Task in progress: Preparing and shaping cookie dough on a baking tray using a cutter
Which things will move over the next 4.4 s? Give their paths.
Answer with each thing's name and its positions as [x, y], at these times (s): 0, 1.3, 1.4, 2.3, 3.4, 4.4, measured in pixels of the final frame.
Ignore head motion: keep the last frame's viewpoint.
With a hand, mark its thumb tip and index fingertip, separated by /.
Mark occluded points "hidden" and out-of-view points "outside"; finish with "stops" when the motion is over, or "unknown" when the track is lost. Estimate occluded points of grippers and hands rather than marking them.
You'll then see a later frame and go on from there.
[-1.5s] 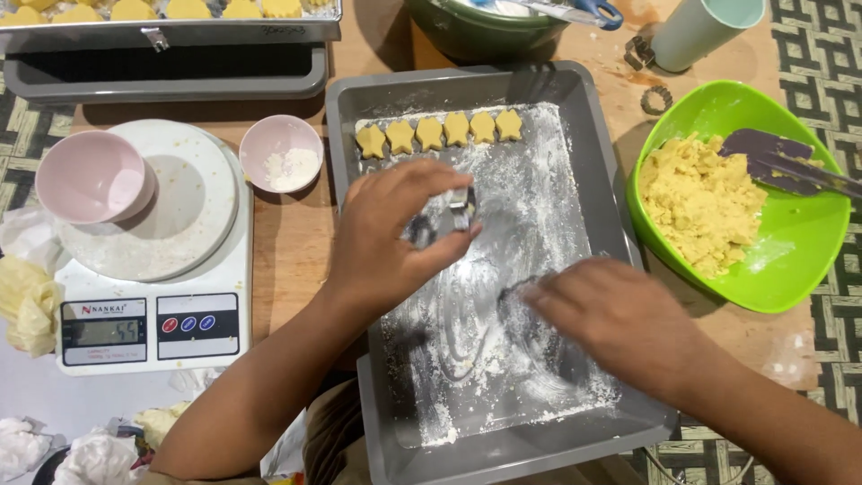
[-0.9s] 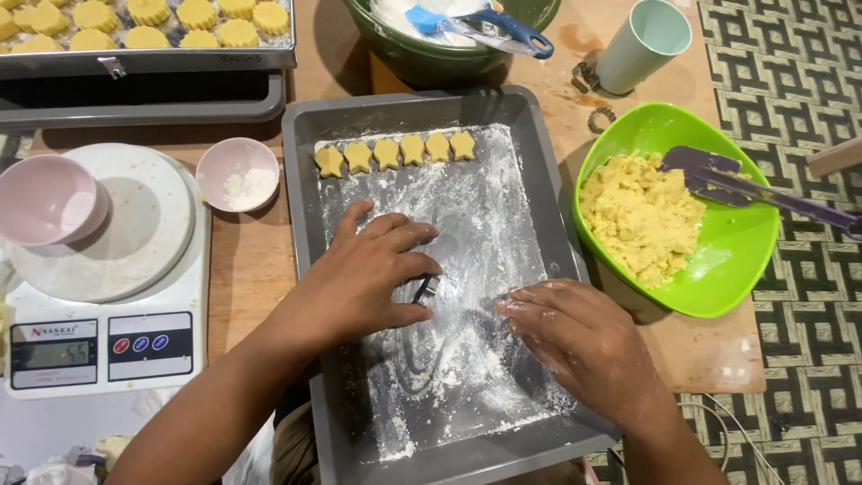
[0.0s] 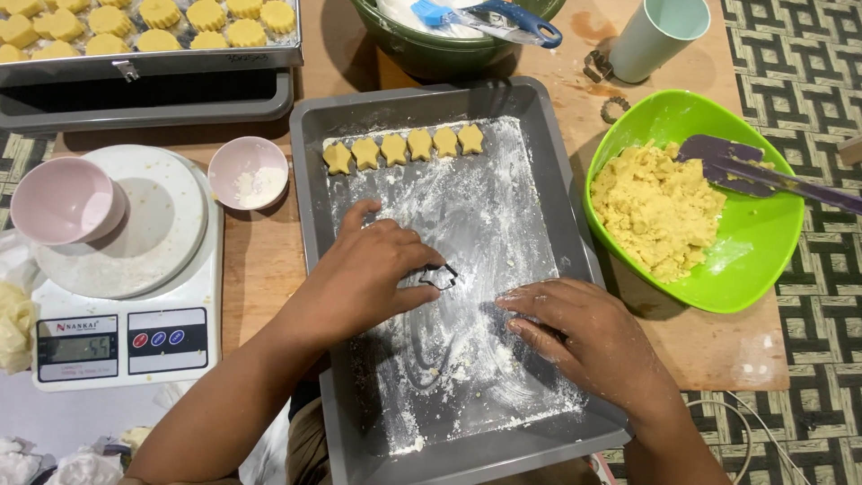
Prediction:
small lump of yellow dough: hidden hidden hidden hidden [586, 196] [476, 246]
left hand: [437, 297]/[439, 265] [440, 326]/[437, 270] [441, 318]/[434, 271] [442, 314]/[434, 270] [445, 316]/[435, 273] [439, 314]/[428, 272]
right hand: [512, 328]/[496, 304] [655, 234]/[658, 201] [644, 259]/[636, 197] [649, 179]/[641, 152] [616, 233]/[589, 159] [488, 236]/[466, 227]

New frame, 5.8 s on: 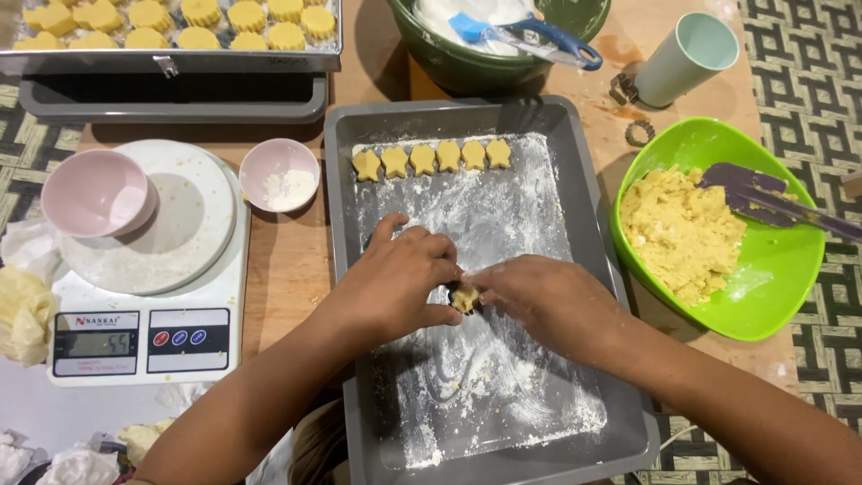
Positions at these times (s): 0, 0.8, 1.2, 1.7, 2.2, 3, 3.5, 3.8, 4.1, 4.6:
left hand: [456, 325]/[447, 286] [460, 319]/[449, 277] [461, 319]/[450, 277] [462, 320]/[453, 278] [462, 320]/[452, 280] [459, 317]/[459, 275] stops
right hand: [491, 299]/[478, 284] [472, 309]/[480, 277] [472, 311]/[486, 284] [484, 273]/[484, 273] [470, 310]/[477, 288] [502, 270]/[488, 262] [766, 208]/[820, 190] [526, 297]/[508, 280] [491, 300]/[469, 290] [480, 313]/[462, 295]

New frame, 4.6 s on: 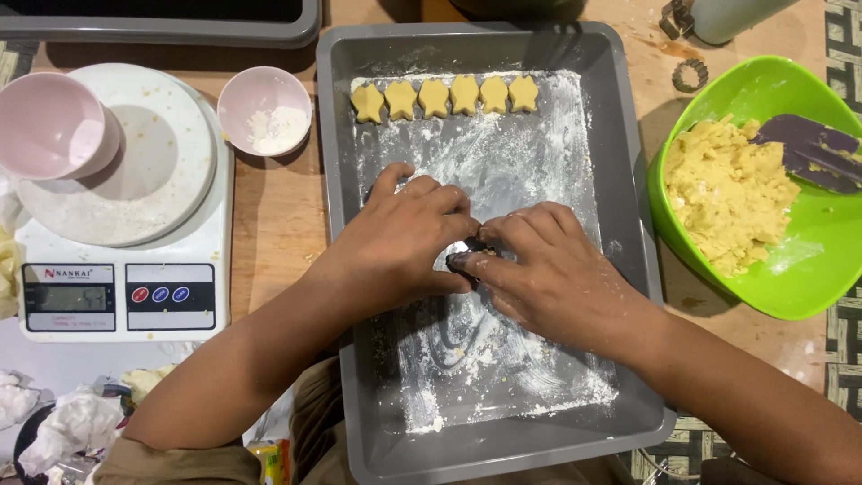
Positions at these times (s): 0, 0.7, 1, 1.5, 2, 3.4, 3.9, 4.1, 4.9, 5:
left hand: [466, 290]/[470, 234] [469, 287]/[480, 241] [471, 294]/[471, 242] [475, 282]/[463, 256] [471, 281]/[457, 254] [466, 281]/[461, 250] stops
right hand: [490, 281]/[471, 262] [553, 291]/[485, 271] [531, 289]/[481, 252] [555, 280]/[488, 256] [552, 281]/[487, 260] [541, 268]/[494, 254] [529, 251]/[500, 248] [540, 259]/[493, 255] [547, 255]/[497, 244] [548, 268]/[490, 257]

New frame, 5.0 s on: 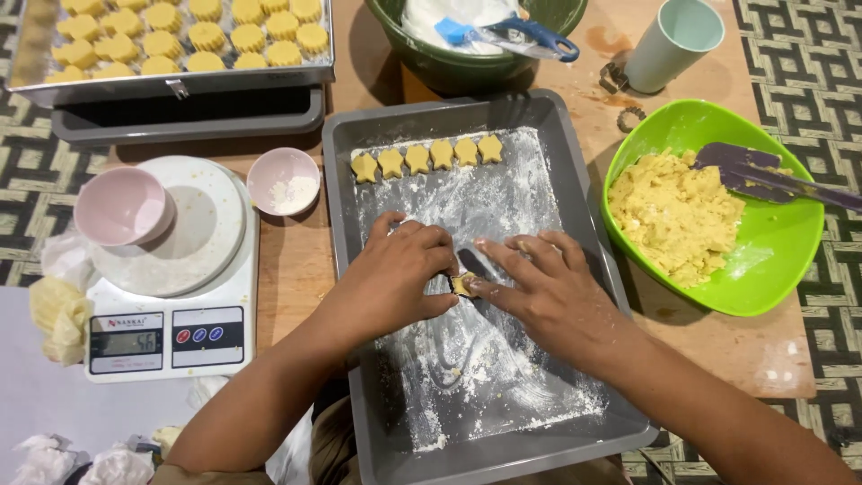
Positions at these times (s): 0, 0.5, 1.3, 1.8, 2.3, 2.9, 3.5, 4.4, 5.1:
right hand: [524, 290]/[472, 284] [508, 288]/[482, 288] [502, 294]/[476, 290] [507, 290]/[468, 285] [508, 287]/[477, 284] [506, 286]/[481, 296] [506, 289]/[477, 295] [515, 289]/[473, 276] [514, 298]/[476, 288]

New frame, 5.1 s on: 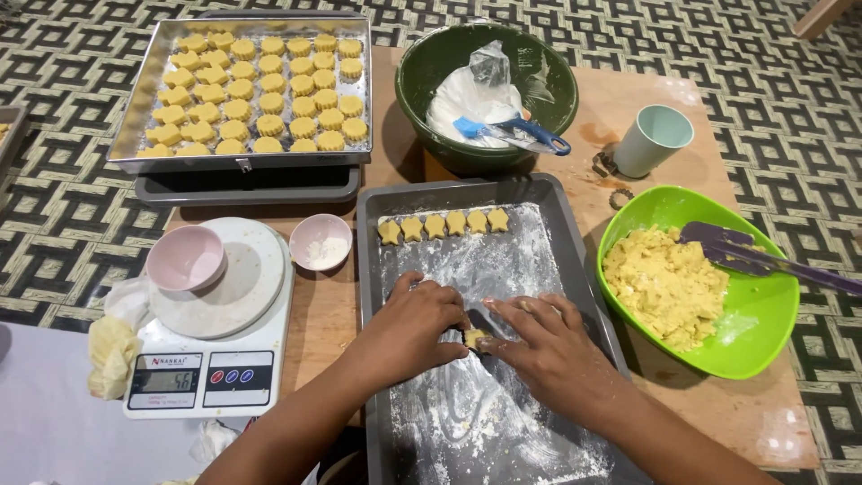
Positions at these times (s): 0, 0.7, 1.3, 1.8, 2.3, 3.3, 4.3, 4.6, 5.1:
right hand: [519, 355]/[484, 343] [670, 256]/[675, 213] [645, 282]/[657, 276] [649, 262]/[658, 257] [666, 240]/[694, 226] [485, 337]/[469, 319] [513, 349]/[480, 343] [519, 353]/[480, 349] [538, 360]/[479, 342]

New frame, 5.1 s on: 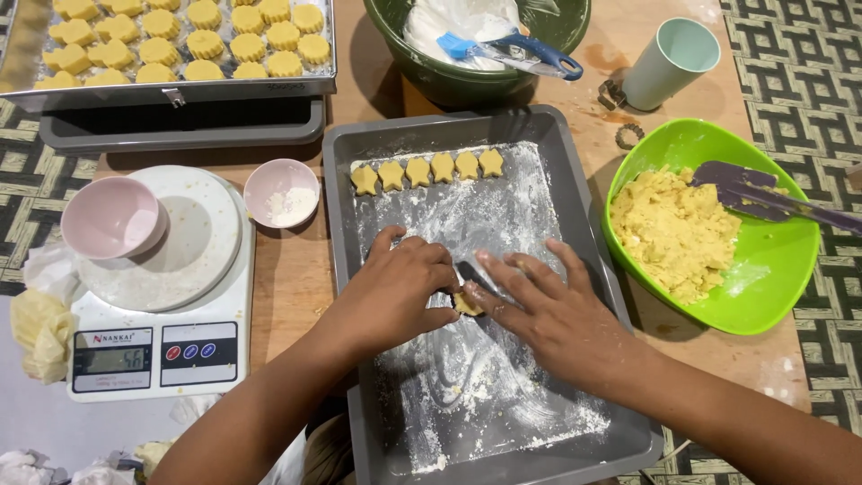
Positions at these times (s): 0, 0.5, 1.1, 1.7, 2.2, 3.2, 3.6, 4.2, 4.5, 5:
left hand: [450, 317]/[444, 299] [458, 317]/[453, 297] [452, 320]/[449, 288] [453, 321]/[451, 299] [446, 317]/[444, 271] [454, 313]/[451, 297] stops
right hand: [537, 316]/[474, 299] [535, 316]/[465, 306] [489, 335]/[465, 319] [536, 307]/[469, 304] [493, 288]/[457, 302] [537, 310]/[470, 304] [541, 301]/[471, 292] [546, 315]/[478, 289] [532, 313]/[470, 303] [527, 310]/[464, 305]

